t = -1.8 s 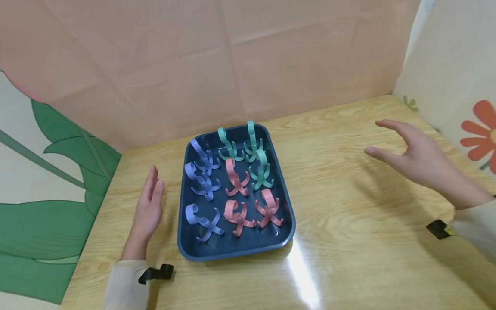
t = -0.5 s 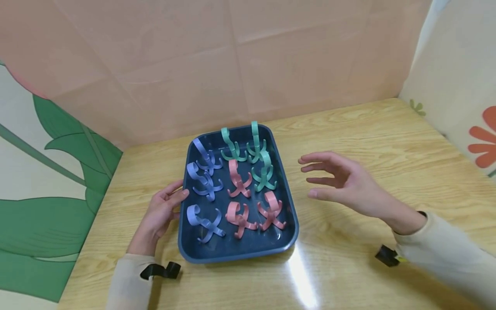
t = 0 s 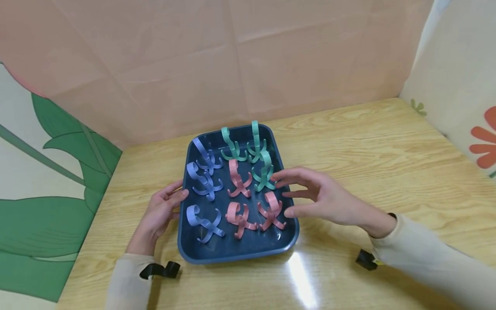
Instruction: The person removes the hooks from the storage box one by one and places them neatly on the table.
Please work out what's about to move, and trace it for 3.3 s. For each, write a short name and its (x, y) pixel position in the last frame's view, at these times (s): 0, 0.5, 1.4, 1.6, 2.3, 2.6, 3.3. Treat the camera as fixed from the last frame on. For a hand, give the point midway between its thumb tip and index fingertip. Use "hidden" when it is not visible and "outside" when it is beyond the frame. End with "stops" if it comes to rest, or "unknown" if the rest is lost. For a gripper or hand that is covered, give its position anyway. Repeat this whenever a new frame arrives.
pink plastic four-prong hook: (272, 212) (272, 212) (271, 211) (272, 208) (286, 177) (299, 155) (298, 136)
right hand: (290, 195) (280, 202) (278, 201) (279, 197) (298, 163) (311, 139) (307, 117)

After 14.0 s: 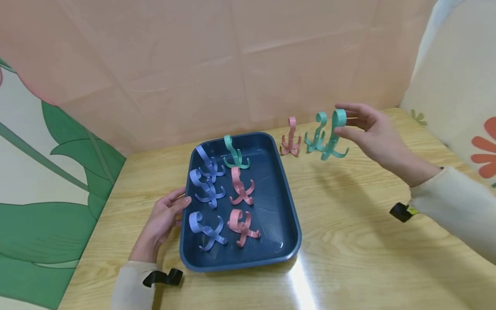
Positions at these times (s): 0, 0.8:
green plastic four-prong hook: (334, 138) (349, 127)
right hand: (344, 117) (359, 108)

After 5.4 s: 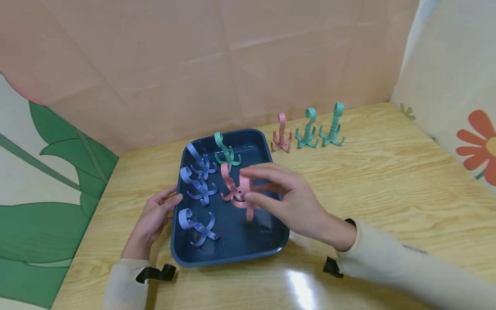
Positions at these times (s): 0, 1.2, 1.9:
pink plastic four-prong hook: (248, 195) (364, 138) (367, 124)
right hand: (255, 187) (381, 119) (382, 102)

